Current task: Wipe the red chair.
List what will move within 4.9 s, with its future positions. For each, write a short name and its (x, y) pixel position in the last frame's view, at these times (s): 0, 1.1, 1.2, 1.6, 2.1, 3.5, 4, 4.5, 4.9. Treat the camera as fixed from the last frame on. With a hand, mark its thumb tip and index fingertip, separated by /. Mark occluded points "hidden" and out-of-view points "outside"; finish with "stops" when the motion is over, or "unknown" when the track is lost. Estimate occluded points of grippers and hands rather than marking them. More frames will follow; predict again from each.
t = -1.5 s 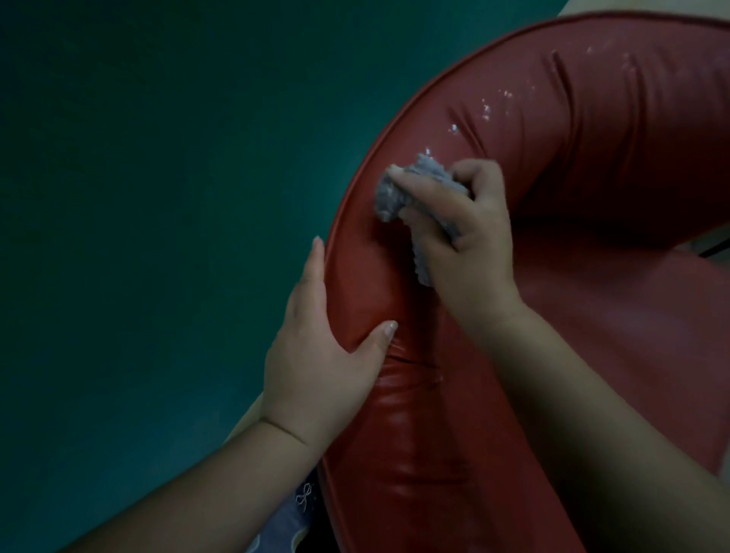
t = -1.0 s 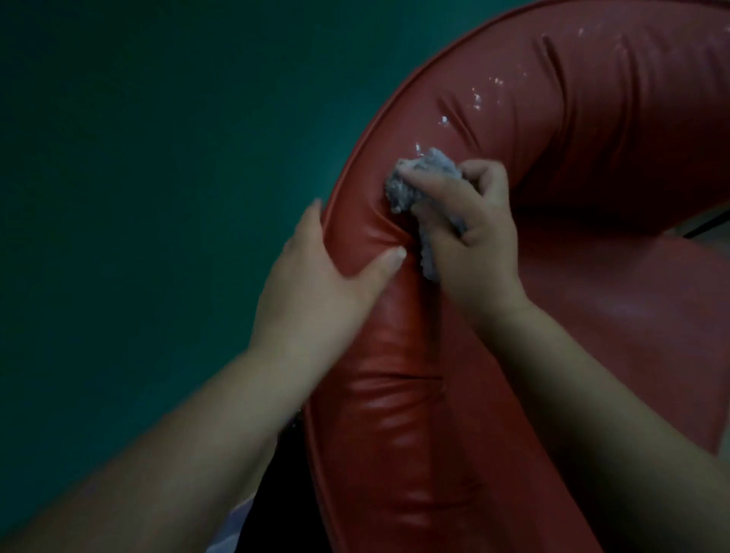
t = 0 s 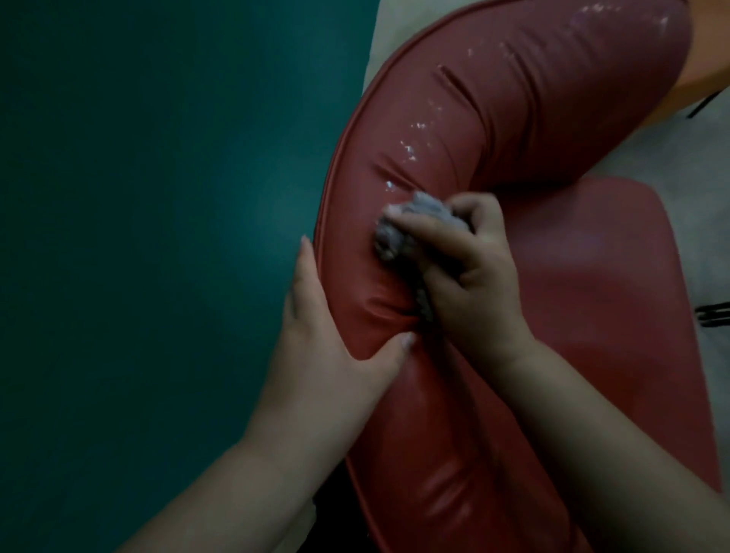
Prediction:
gray cleaning cloth: (417, 230) (435, 223) (427, 189) (439, 164) (419, 106) (473, 67) (474, 88) (489, 71) (503, 62)
left hand: (415, 341)/(308, 232) (423, 289)/(347, 144) (429, 282)/(348, 139) (438, 257)/(370, 112) (439, 228)/(376, 99) (403, 148)/(411, 38) (424, 122)/(425, 21) (452, 81)/outside (468, 65)/outside
right hand: (410, 241)/(401, 200) (425, 236)/(413, 200) (416, 205)/(405, 169) (428, 176)/(422, 137) (412, 123)/(400, 90) (461, 81)/(460, 49) (466, 100)/(465, 68) (477, 80)/(483, 47) (488, 68)/(498, 36)

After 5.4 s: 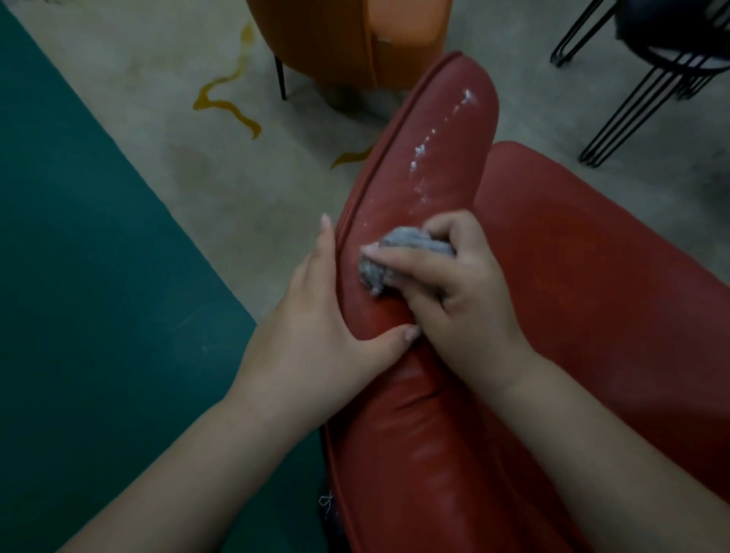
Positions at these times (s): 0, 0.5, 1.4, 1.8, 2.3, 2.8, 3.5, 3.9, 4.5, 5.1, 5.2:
gray cleaning cloth: (403, 255) (398, 167) (459, 102) (468, 109) (473, 67) (484, 67) (472, 95) (487, 101) (449, 83) (478, 168) (475, 188)
left hand: (428, 341)/(329, 201) (427, 327)/(334, 190) (459, 214)/(402, 88) (461, 173)/(411, 95) (461, 173)/(411, 94) (462, 171)/(408, 95) (460, 159)/(410, 95) (462, 154)/(413, 93) (461, 157)/(411, 99) (455, 157)/(405, 94) (456, 155)/(404, 91)
right hand: (393, 267)/(374, 240) (390, 176)/(372, 153) (453, 107)/(446, 78) (459, 113)/(452, 86) (462, 73)/(459, 46) (477, 69)/(477, 43) (461, 97)/(459, 66) (484, 104)/(493, 76) (440, 95)/(430, 65) (470, 172)/(481, 128) (468, 190)/(473, 150)

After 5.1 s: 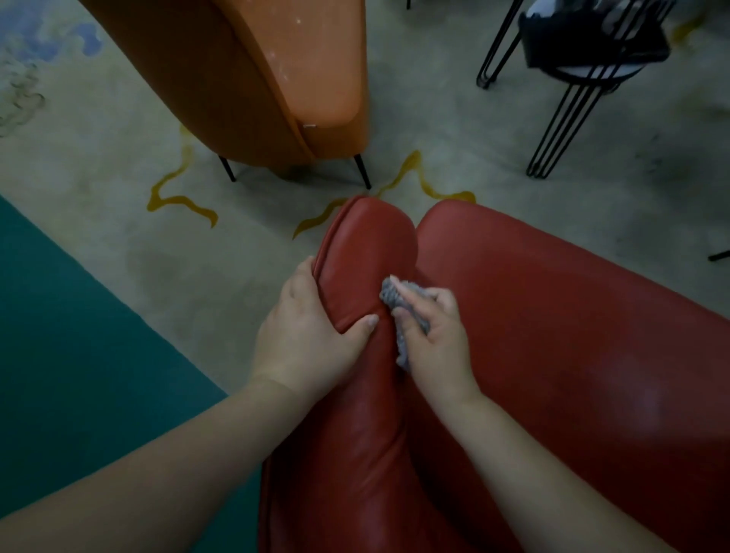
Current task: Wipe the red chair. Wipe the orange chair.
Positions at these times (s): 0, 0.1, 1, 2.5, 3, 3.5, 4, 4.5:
gray cleaning cloth: (403, 310) (404, 330) (165, 315) outside outside outside outside outside
left hand: (375, 317)/(316, 257) (375, 314)/(314, 255) (4, 382)/(25, 299) outside outside outside outside outside
right hand: (397, 311)/(394, 275) (399, 331)/(392, 296) (148, 305)/(154, 269) outside outside outside outside outside

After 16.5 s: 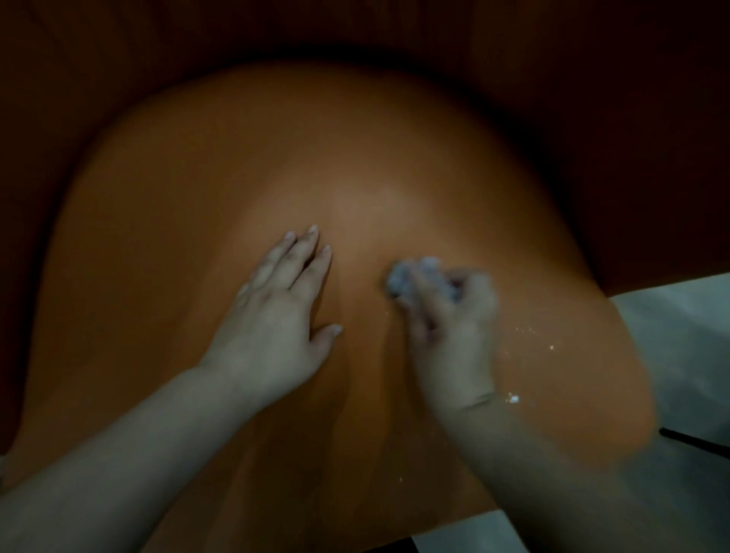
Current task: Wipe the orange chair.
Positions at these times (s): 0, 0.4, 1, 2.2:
gray cleaning cloth: hidden hidden (467, 302) (471, 371)
left hand: (342, 306)/(330, 223) (358, 341)/(348, 254) (411, 371)/(409, 290) (387, 377)/(408, 313)

